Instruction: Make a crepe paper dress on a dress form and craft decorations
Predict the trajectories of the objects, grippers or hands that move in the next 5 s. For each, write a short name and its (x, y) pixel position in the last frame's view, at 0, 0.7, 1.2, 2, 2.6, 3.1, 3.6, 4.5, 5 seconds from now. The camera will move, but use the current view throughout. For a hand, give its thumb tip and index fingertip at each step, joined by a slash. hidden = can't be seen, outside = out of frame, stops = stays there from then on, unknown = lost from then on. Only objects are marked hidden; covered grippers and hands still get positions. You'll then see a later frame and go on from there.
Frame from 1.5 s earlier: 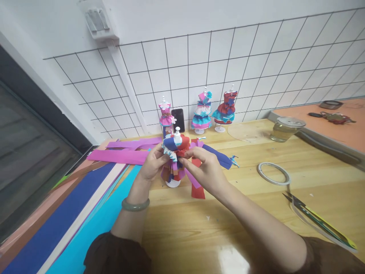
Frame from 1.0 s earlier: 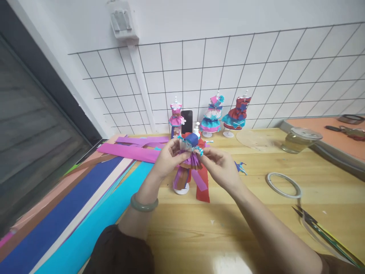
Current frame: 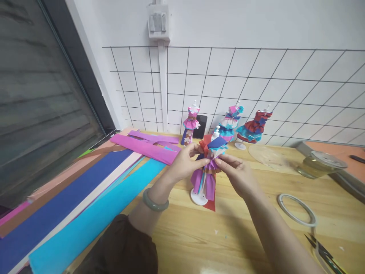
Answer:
dress form with red, blue and purple crepe paper dress: (208, 165) (208, 166) (208, 166) (206, 167) (210, 166) (212, 166) (214, 170) (212, 170) (207, 169)

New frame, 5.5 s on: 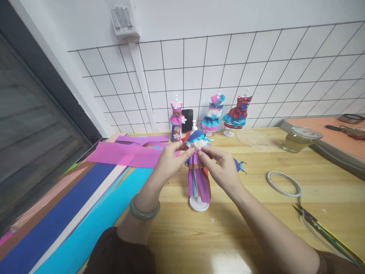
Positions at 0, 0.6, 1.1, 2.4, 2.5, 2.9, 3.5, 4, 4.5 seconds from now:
dress form with red, blue and purple crepe paper dress: (196, 164) (189, 159) (189, 159) (190, 162) (191, 162) (188, 163) (189, 162) (192, 162) (194, 162)
left hand: (195, 149)/(196, 148) (188, 145)/(189, 145) (193, 150)/(193, 145) (198, 152)/(198, 147) (197, 151)/(198, 146) (194, 150)/(196, 150) (192, 147)/(195, 146) (193, 149)/(197, 147) (196, 149)/(199, 147)

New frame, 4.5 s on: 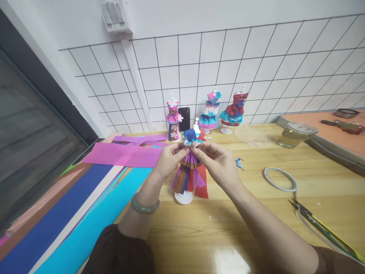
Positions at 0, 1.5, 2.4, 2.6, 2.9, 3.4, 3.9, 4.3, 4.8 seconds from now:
right hand: (195, 151)/(192, 148) (195, 150)/(196, 153) (195, 150)/(195, 154) (195, 151)/(194, 154) (196, 150)/(195, 155) (198, 151)/(198, 156) (196, 151)/(196, 154) (196, 150)/(197, 154) (195, 152)/(194, 152)

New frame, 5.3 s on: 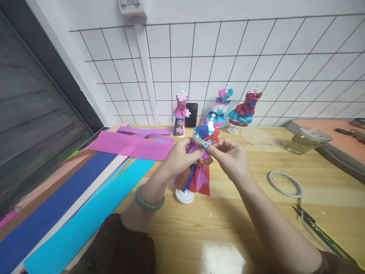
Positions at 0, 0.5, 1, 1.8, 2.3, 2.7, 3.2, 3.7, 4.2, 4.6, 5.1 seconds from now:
dress form with red, blue and purple crepe paper dress: (197, 158) (192, 156) (197, 157) (199, 159) (204, 155) (203, 165) (199, 163) (190, 158) (194, 158) (196, 158) (197, 155)
left hand: (205, 151)/(205, 144) (196, 143)/(198, 141) (204, 151)/(205, 141) (198, 148)/(200, 159) (199, 160)/(201, 163) (206, 157)/(211, 151) (204, 157)/(206, 146) (198, 145)/(196, 139) (201, 150)/(199, 139) (199, 150)/(201, 142) (203, 148)/(203, 139)
right hand: (205, 146)/(212, 150) (207, 145)/(205, 141) (203, 150)/(201, 152) (205, 152)/(201, 152) (206, 151)/(204, 152) (211, 155)/(207, 153) (206, 152)/(204, 140) (200, 151)/(195, 144) (202, 149)/(195, 146) (203, 151)/(196, 146) (205, 148)/(197, 143)

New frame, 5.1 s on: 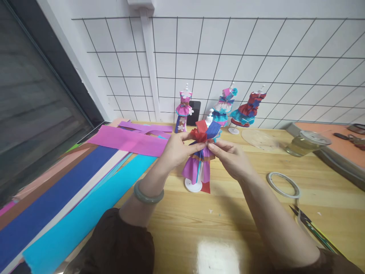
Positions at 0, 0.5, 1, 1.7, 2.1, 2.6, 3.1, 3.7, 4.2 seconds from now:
dress form with red, blue and purple crepe paper dress: (201, 152) (202, 153) (203, 154) (199, 156) (197, 156) (196, 156) (200, 158) (199, 161) (200, 161)
left hand: (209, 145)/(208, 137) (208, 146)/(209, 139) (209, 145)/(209, 135) (209, 145)/(209, 138) (205, 144)/(206, 139) (203, 144)/(203, 138) (204, 147)/(207, 147) (203, 148)/(206, 150) (201, 146)/(203, 146)
right hand: (210, 146)/(202, 141) (209, 146)/(203, 142) (213, 142)/(205, 142) (207, 144)/(199, 146) (204, 145)/(199, 152) (210, 142)/(202, 140) (209, 144)/(205, 144) (206, 148)/(204, 150) (208, 148)/(205, 149)

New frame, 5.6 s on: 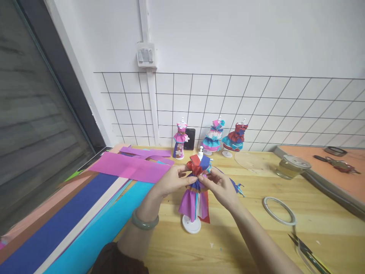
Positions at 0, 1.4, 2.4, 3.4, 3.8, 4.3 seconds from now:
dress form with red, blue and purple crepe paper dress: (196, 190) (195, 187) (199, 193) (203, 187) (205, 183) (221, 174)
left hand: (199, 178)/(203, 170) (198, 176)/(201, 169) (199, 173)/(203, 178) (202, 173)/(208, 168) (200, 168)/(208, 168) (198, 169)/(201, 167)
right hand: (200, 177)/(200, 179) (202, 175)/(197, 176) (202, 175)/(200, 179) (207, 175)/(204, 175) (211, 173)/(206, 170) (234, 160)/(227, 157)

